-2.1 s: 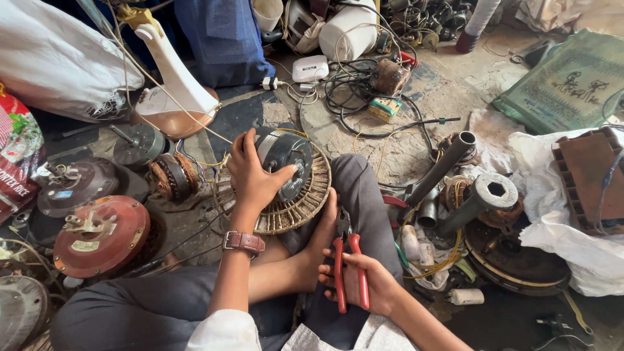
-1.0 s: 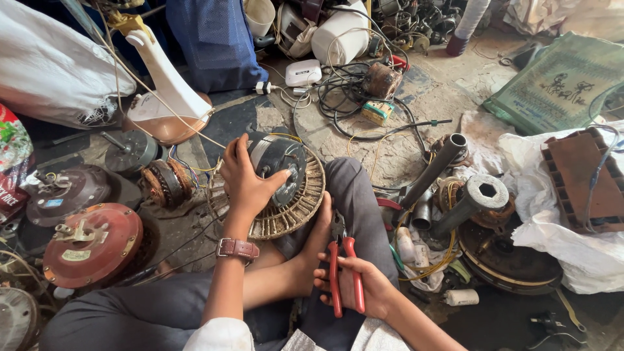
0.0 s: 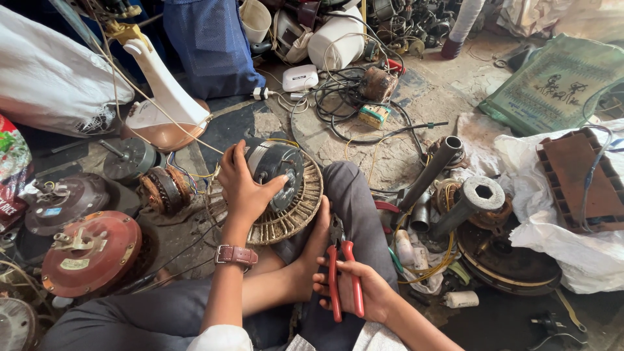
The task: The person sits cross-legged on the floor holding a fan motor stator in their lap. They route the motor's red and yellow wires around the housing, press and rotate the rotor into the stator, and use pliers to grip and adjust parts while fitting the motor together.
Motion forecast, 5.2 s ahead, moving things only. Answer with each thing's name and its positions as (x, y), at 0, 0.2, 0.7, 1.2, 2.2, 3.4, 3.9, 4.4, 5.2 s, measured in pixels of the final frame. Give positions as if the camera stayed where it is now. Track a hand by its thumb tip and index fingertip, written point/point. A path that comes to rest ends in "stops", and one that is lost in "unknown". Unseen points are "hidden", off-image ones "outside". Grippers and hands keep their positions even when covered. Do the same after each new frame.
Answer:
red-handled pliers: (343, 266) (343, 266) (344, 266) (344, 267) (343, 267) (336, 281) stops
small metal wrench: hidden hidden hidden hidden hidden hidden hidden (481, 68) (345, 208)
left hand: (284, 180)/(240, 139) (284, 180)/(239, 139) (284, 179)/(239, 139) (283, 179)/(239, 140) (283, 180)/(239, 141) (275, 185)/(234, 144) (269, 180)/(244, 145) (283, 180)/(244, 140) (286, 180)/(242, 141)
right hand: (340, 262)/(318, 260) (339, 262)/(318, 259) (339, 262)/(317, 260) (339, 263)/(318, 260) (339, 263)/(318, 260) outside/(593, 111) outside (463, 76)/(472, 98) (349, 219)/(346, 221)

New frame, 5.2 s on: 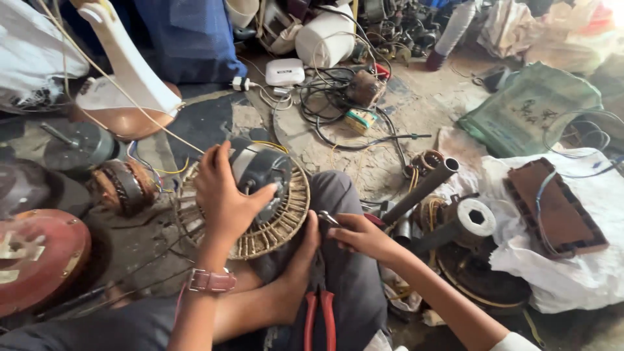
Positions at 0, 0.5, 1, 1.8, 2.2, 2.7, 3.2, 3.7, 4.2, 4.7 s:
black fan motor with round cream grille: (253, 187) (252, 186) (250, 186) (248, 183) (246, 182) (244, 181) stops
small metal wrench: (330, 219) (328, 209) (323, 176) (292, 181) (287, 182) (286, 180) (286, 183) (284, 180) (285, 182) (293, 201)
left hand: (271, 188)/(225, 143) (271, 194)/(229, 144) (262, 205)/(229, 142) (269, 208)/(233, 143) (270, 203)/(233, 144) (270, 200)/(232, 143) stops
right hand: (334, 232)/(329, 233) (335, 210)/(336, 228) (329, 183)/(323, 186) (303, 181)/(300, 174) (307, 183)/(292, 174) (304, 177)/(290, 170) (301, 179)/(290, 175) (300, 178)/(288, 173) (299, 178)/(291, 174) (294, 204)/(290, 212)

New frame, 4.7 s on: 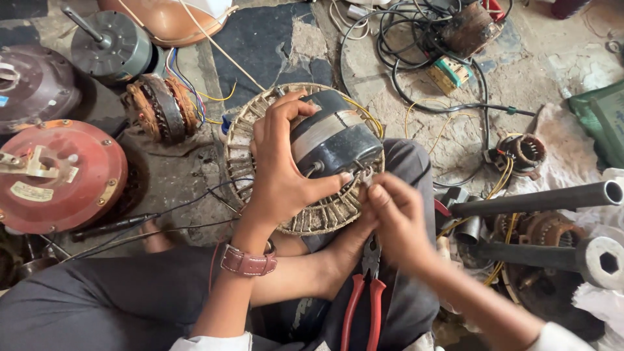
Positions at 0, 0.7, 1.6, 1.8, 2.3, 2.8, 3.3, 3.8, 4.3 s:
small metal wrench: (368, 181) (390, 193) (382, 139) (385, 132) (342, 200) (410, 135) (396, 135) (339, 195) (359, 183)
right hand: (369, 186)/(361, 193) (403, 186)/(377, 183) (373, 153)/(378, 106) (390, 119)/(399, 99) (322, 226)/(326, 216) (464, 126)/(431, 151) (420, 130)/(417, 112) (310, 232)/(313, 209) (357, 219)/(371, 178)

